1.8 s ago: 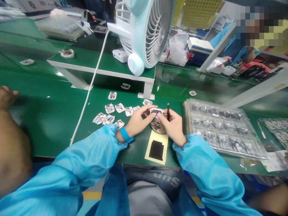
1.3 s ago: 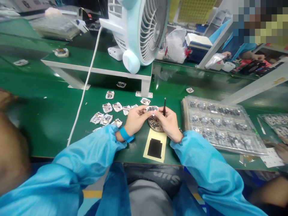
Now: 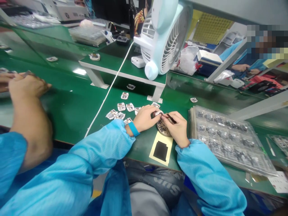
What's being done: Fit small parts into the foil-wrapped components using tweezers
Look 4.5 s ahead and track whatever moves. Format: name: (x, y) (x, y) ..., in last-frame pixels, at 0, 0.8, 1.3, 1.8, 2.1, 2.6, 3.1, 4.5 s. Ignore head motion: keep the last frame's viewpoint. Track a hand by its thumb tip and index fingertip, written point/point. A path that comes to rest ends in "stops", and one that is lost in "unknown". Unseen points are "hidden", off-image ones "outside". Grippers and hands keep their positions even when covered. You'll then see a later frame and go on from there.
black tweezers: (170, 118) (167, 116) (180, 119) (177, 135) (176, 136) (177, 136) (178, 136) (180, 139)
white and silver component: (158, 113) (144, 101) hidden hidden hidden hidden hidden hidden
left hand: (159, 114)/(160, 115) (148, 103)/(146, 104) unknown
right hand: (164, 117)/(163, 116) (164, 117)/(163, 118) (176, 115)/(171, 122) (166, 137)/(167, 137) (165, 138)/(165, 138) (167, 138)/(167, 137) stops

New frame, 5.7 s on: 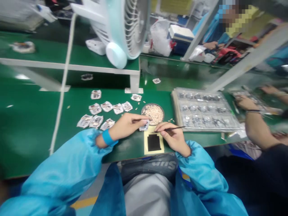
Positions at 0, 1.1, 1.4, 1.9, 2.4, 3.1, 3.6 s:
black tweezers: (169, 129) (192, 92) (157, 103) (154, 106) (154, 106) (154, 105) (152, 109)
white and silver component: (144, 125) (141, 118) (139, 109) (142, 110) stops
small dark metallic part: hidden (177, 96) (142, 109) (142, 110) hidden hidden hidden
left hand: (148, 123)/(150, 119) (143, 108)/(145, 112) (140, 112)/(141, 103) (143, 117)/(142, 103) (143, 115)/(143, 104) (146, 114)/(142, 104) (142, 111)/(141, 103)
right hand: (164, 132)/(161, 134) (181, 95)/(180, 94) (146, 108)/(147, 106) (144, 111)/(146, 115) (144, 111)/(146, 115) (144, 111)/(147, 106) (144, 116)/(144, 108)

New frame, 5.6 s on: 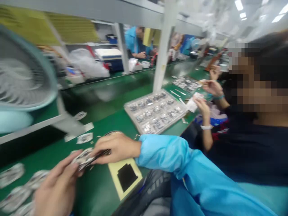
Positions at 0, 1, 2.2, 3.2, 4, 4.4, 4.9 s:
black tweezers: (95, 157) (99, 146) (103, 141) (104, 143) (101, 149) (100, 151) (97, 150)
white and silver component: (84, 157) (86, 158) (86, 157) (86, 157) (83, 161) (82, 163) (86, 161)
right hand: (93, 164)/(91, 158) (91, 157)/(96, 157) (89, 156)/(98, 151) (90, 156)/(98, 150) (88, 162)/(90, 152) (88, 164)/(91, 154) (87, 163)/(92, 159)

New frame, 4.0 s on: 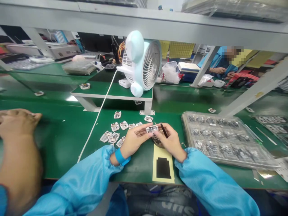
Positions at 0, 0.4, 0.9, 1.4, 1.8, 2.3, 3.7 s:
left hand: (153, 134)/(153, 124) (154, 134)/(153, 126) (152, 133)/(153, 127) (153, 133)/(152, 129) stops
right hand: (155, 132)/(156, 127) (154, 133)/(156, 129) (154, 132)/(155, 133) (153, 132)/(154, 134) (158, 131)/(157, 126) (155, 135)/(153, 132) (158, 131)/(156, 128)

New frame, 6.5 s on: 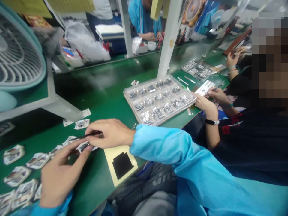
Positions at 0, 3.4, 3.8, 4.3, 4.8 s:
black tweezers: (92, 134) (96, 133) (94, 126) (93, 131) (96, 128)
white and silver component: (135, 83) (135, 83) (135, 83) (116, 89) (66, 116)
left hand: (91, 146)/(86, 140) (27, 115)/(16, 113) (107, 112)/(109, 105) (122, 91)/(117, 89) (97, 115)/(85, 108)
right hand: (89, 138)/(90, 137) (90, 136)/(89, 138) (87, 134)/(83, 133) (83, 137)/(87, 138) (86, 131)/(100, 136)

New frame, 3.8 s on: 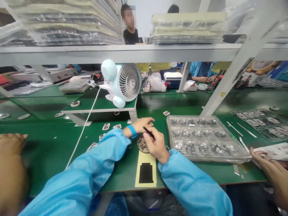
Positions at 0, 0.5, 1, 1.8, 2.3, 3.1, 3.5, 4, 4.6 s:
black tweezers: (148, 132) (146, 134) (148, 133) (161, 152) (163, 153) (163, 163) (162, 164) (163, 164) (166, 164)
white and silver component: (166, 113) (164, 113) (144, 120) (140, 157) (141, 159) (142, 157) (143, 156) (142, 156) (142, 154)
left hand: (152, 126)/(155, 122) (166, 115)/(162, 112) (148, 125)/(144, 118) (150, 159)/(150, 153) (149, 163)/(149, 156) (151, 156)/(149, 151) (150, 156)/(149, 151) (151, 155)/(149, 151) (149, 151)/(151, 147)
right hand: (145, 134)/(142, 133) (142, 135)/(141, 137) (144, 132)/(147, 140) (156, 156)/(156, 156) (154, 158)/(157, 156) (156, 161)/(156, 160) (156, 162)/(155, 161) (155, 162)/(154, 160) (157, 162)/(158, 160)

